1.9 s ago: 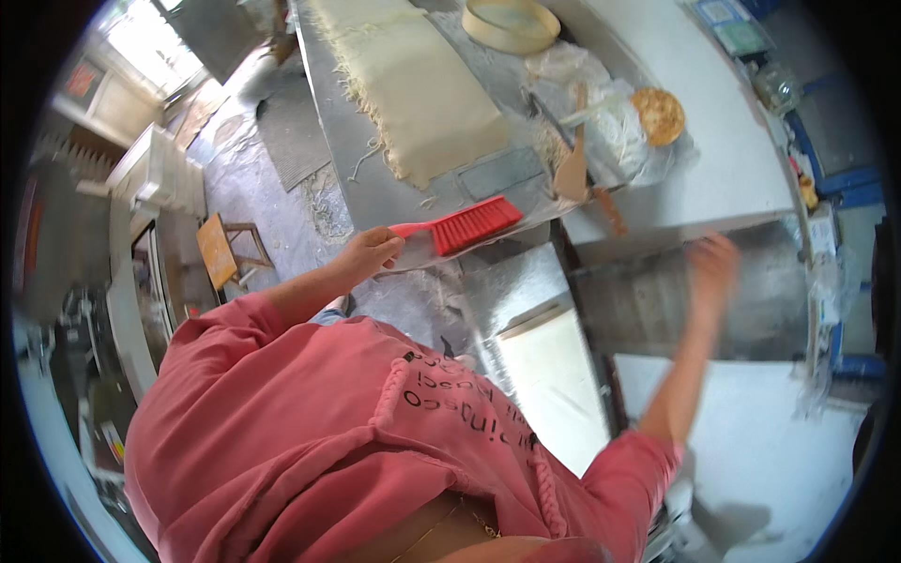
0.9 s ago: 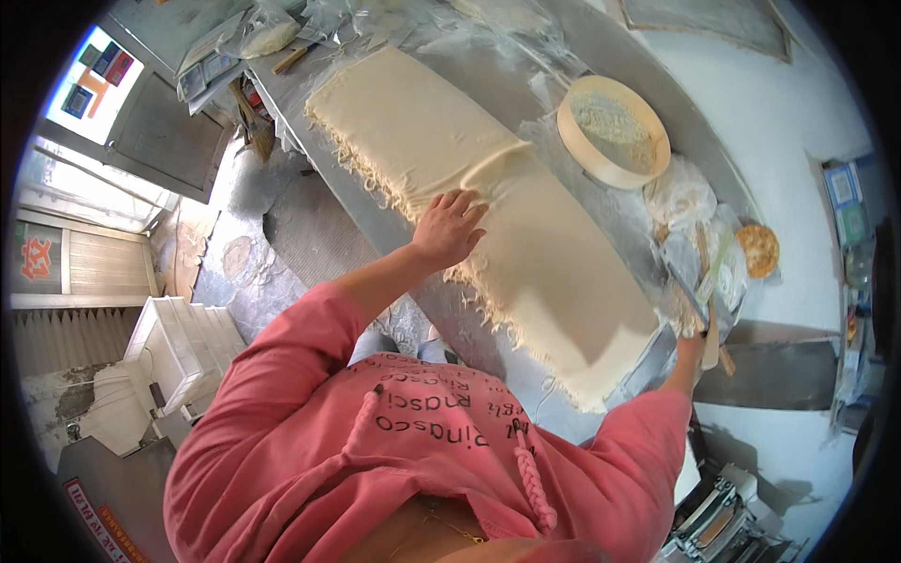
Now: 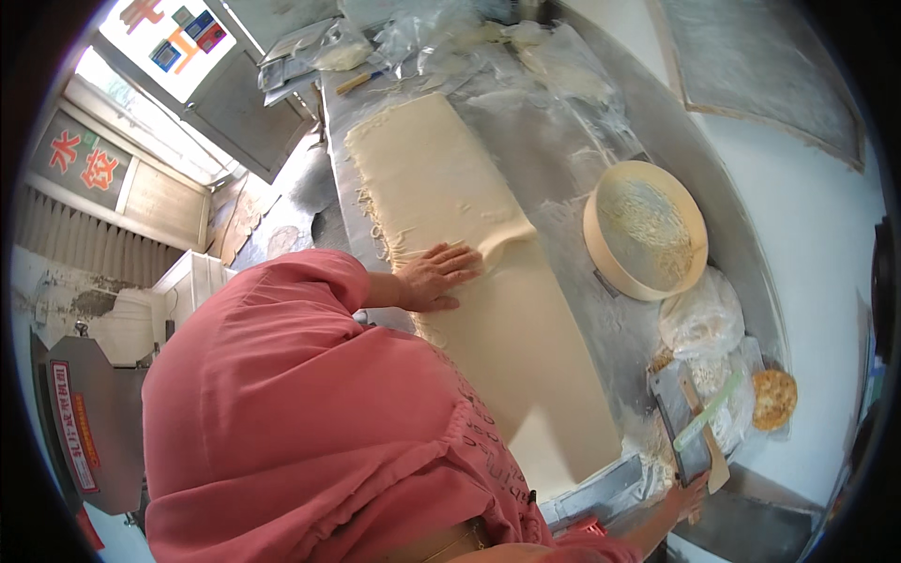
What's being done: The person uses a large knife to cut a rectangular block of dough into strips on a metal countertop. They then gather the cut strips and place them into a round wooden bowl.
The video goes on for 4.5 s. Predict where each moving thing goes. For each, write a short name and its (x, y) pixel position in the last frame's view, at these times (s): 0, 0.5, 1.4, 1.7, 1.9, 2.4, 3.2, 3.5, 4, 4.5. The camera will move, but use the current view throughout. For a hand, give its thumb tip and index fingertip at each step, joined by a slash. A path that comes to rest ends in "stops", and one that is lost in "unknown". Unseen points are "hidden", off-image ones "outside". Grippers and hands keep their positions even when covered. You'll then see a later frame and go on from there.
large steel cleaver: (680, 422) (680, 422) (654, 459) (617, 382) (516, 247) (452, 135) (479, 155) (486, 145) (446, 145) (408, 127)
small gray trapezoid metal plate: hidden hidden hidden hidden hidden hidden (437, 52) (431, 67) (418, 104) (418, 104)
crumpled clear plastic bag: (427, 38) (427, 38) (427, 38) (427, 38) (411, 34) (422, 40) (413, 50) (398, 68) (406, 27) (406, 27)
left hand: (456, 300)/(479, 269) (454, 238)/(465, 202) (393, 115)/(397, 110) (405, 84)/(410, 77) (411, 49)/(410, 50) (441, 97)/(455, 90) (432, 79)/(445, 73) (435, 32)/(434, 27) (445, 110)/(464, 100) (414, 110)/(429, 103)
right hand: (684, 483)/(711, 471) (676, 500)/(698, 495) (668, 558)/(676, 557) (571, 561)/(596, 562) (490, 446)/(499, 465) (421, 262)/(427, 269) (412, 290)/(412, 304) (411, 231)/(402, 240) (353, 208)/(348, 214) (323, 143)/(328, 152)

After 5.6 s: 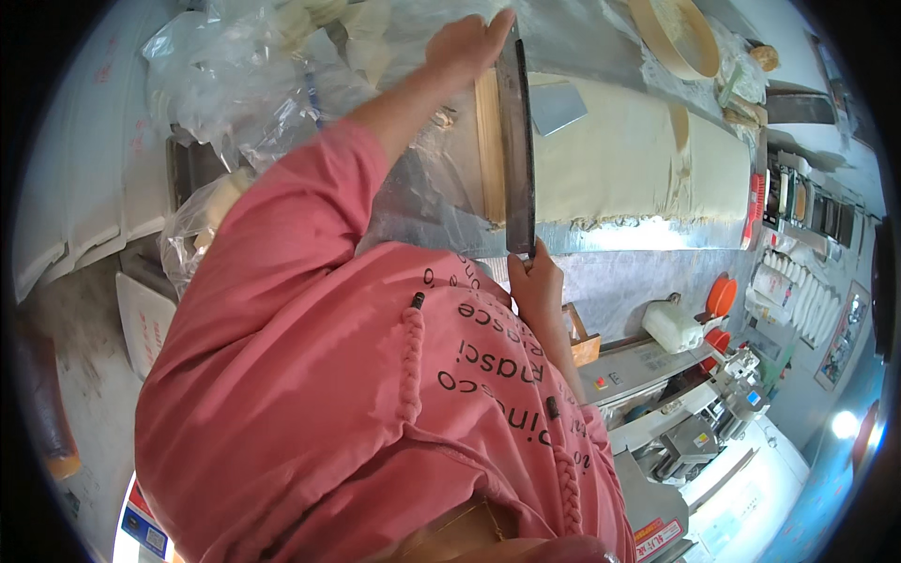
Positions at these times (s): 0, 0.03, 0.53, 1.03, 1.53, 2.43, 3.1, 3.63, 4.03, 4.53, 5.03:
large steel cleaver: (517, 141) (512, 138) (510, 150) (506, 153) (499, 132) (639, 162) (616, 142) (587, 138) (578, 137) (576, 135) (568, 136)
small gray trapezoid metal plate: (556, 107) (556, 107) (556, 107) (556, 107) (556, 107) (561, 109) (544, 146) (533, 147) stops
left hand: (504, 37)/(482, 51) (507, 24)/(483, 45) (507, 38)/(493, 61) (500, 39)/(489, 61) (501, 25)/(482, 9) (530, 133)/(532, 80) (513, 163)/(529, 114) (472, 104)/(460, 111) (489, 103)/(535, 118) (491, 107)/(533, 117) (570, 41)/(555, 56)
right hand: (515, 254)/(525, 236) (515, 252)/(523, 234) (523, 254)/(522, 250) (518, 248)/(519, 255) (504, 228)/(504, 232) (604, 259)/(598, 266) (614, 238)/(609, 245) (584, 235)/(583, 234) (576, 230)/(574, 227) (577, 229)/(575, 224) (575, 229)/(572, 232)

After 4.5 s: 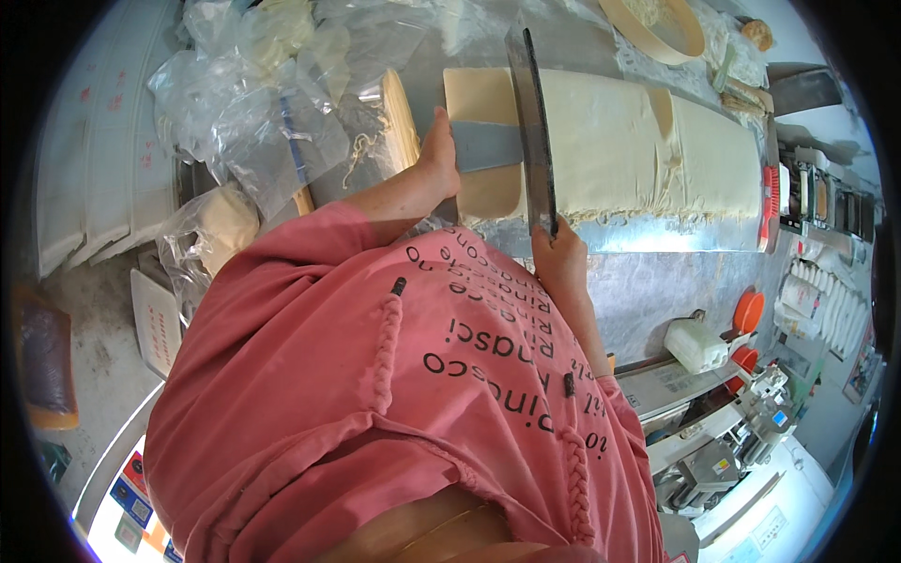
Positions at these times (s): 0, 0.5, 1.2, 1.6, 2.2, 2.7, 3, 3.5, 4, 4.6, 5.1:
large steel cleaver: (534, 129) (531, 133) (522, 130) (532, 265) (643, 123) (605, 136) (605, 136) (595, 136) (588, 137) (575, 152) (577, 252)
small gray trapezoid metal plate: (487, 145) (487, 145) (487, 145) (487, 145) (538, 142) (544, 141) stops
left hand: (442, 111)/(489, 117) (525, 37)/(513, 55) (519, 35)/(503, 52) (513, 164)/(514, 118) (523, 129)/(511, 104) (516, 166)/(516, 111) (521, 162)/(517, 107) (521, 166)/(529, 123) (584, 61)/(552, 70) (566, 55)/(552, 73) (600, 151)/(595, 109)
right hand: (541, 228)/(543, 224) (540, 230)/(542, 234) (529, 215)/(529, 223) (535, 356)/(541, 359) (630, 237)/(626, 243) (612, 233)/(611, 240) (608, 229)/(608, 238) (601, 229)/(602, 230) (596, 231)/(595, 237) (591, 238)/(588, 245) (579, 342)/(582, 345)

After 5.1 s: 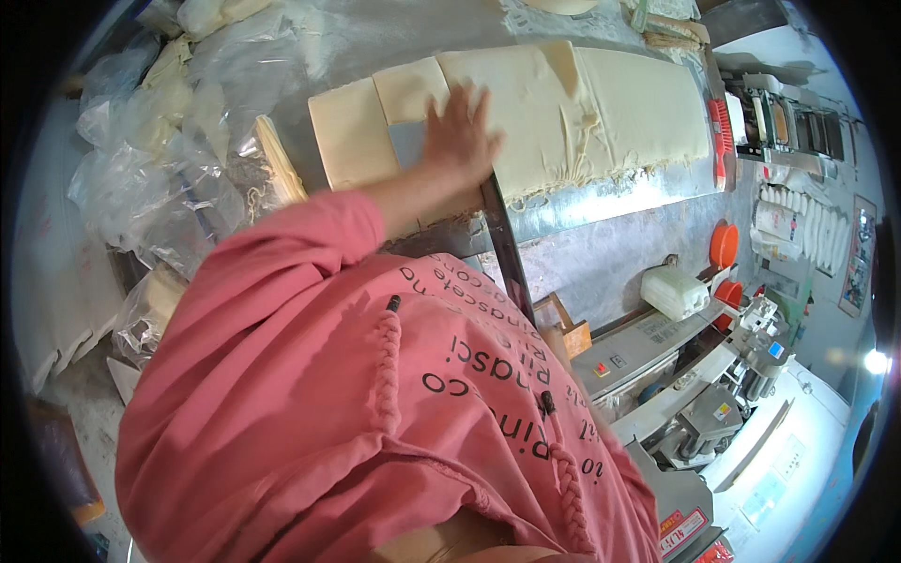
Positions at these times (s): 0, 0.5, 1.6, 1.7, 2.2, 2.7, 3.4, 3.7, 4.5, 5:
large steel cleaver: (504, 242) (603, 185) (639, 139) (623, 132) (557, 98) (567, 105) (544, 97) (538, 100) (533, 112) (518, 125)
small gray trapezoid metal plate: (414, 144) (414, 144) (414, 144) (414, 144) (428, 152) (475, 135) (497, 129) stops
left hand: (498, 134)/(483, 90) (540, 109)/(534, 69) (554, 57)/(551, 43) (475, 90)/(468, 60) (414, 159)/(387, 116) (462, 121)/(460, 114) (468, 157)/(461, 103) (470, 158)/(462, 103) (509, 17)/(498, 34) (503, 25)/(485, 48)
right hand: (523, 335)/(530, 336) (582, 290)/(579, 295) (632, 238)/(627, 245) (623, 233)/(619, 242) (579, 203)/(575, 213) (583, 208)/(579, 214) (568, 192)/(568, 200) (566, 195)/(565, 199) (566, 200)/(565, 212) (546, 209)/(546, 217)

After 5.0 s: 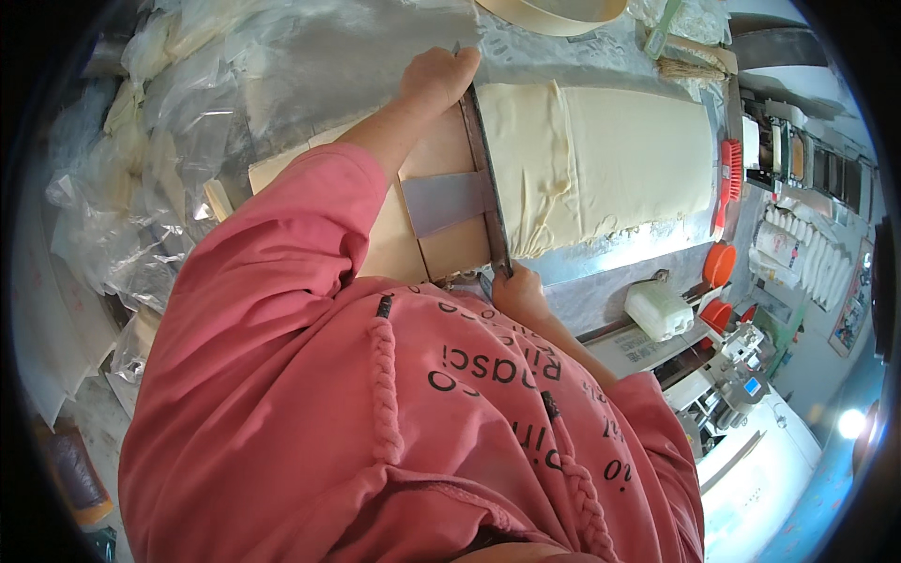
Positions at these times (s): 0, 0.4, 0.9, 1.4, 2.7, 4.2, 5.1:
large steel cleaver: (484, 169) (491, 228) (628, 260) (696, 174) (697, 164) (734, 163) (729, 159)
round wooden sieve bowl: (552, 10) (552, 10) outside outside outside (475, 3) (475, 3)
thin loose dough sheet: hidden (522, 164) (522, 164) (522, 164) (522, 164) (553, 78) (467, 7)
left hand: (471, 52)/(452, 77) (492, 131)/(484, 97) (526, 35)/(501, 33) outside/(488, 4) (406, 9)/(406, 15) unknown
right hand: (502, 271)/(503, 274) (504, 329)/(508, 329) (603, 355)/(605, 362) (677, 260)/(675, 270) (672, 257)/(668, 264) (715, 231)/(711, 234) (708, 248)/(703, 253)

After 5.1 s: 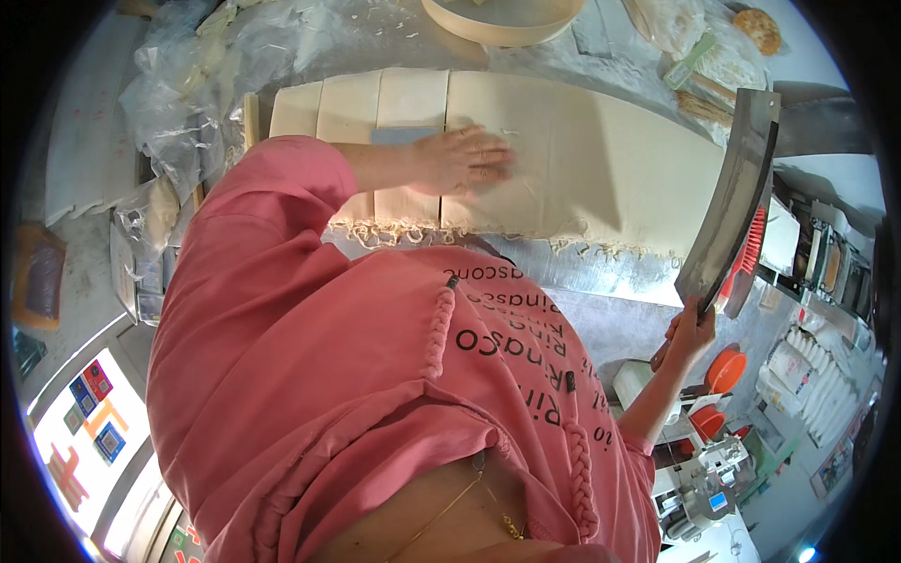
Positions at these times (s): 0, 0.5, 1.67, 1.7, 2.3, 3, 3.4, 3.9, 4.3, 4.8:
large steel cleaver: (735, 197) (721, 210) (540, 151) (541, 151) (535, 148) (533, 155) (528, 163) (521, 285) (616, 241) (640, 168)
small gray trapezoid metal plate: (404, 138) (404, 138) (477, 147) (477, 148) (478, 147) (478, 147) (478, 147) (478, 147) (482, 148) (548, 151)
left hand: (477, 181)/(509, 161) (445, 97)/(436, 65) (455, 168)/(456, 108) (456, 167)/(455, 108) (454, 169)/(467, 128) (542, 52)/(533, 67) (537, 60)/(523, 74) (539, 205)/(545, 160) (464, 141)/(464, 117) (516, 159)/(521, 113)
right hand: (694, 297)/(687, 303) (673, 301)/(667, 305) (531, 253)/(528, 264) (532, 252)/(528, 262) (526, 249)/(527, 258) (524, 257)/(525, 268) (513, 258)/(513, 268) (500, 364)/(505, 373) (568, 349)/(568, 357) (623, 274)/(620, 281)

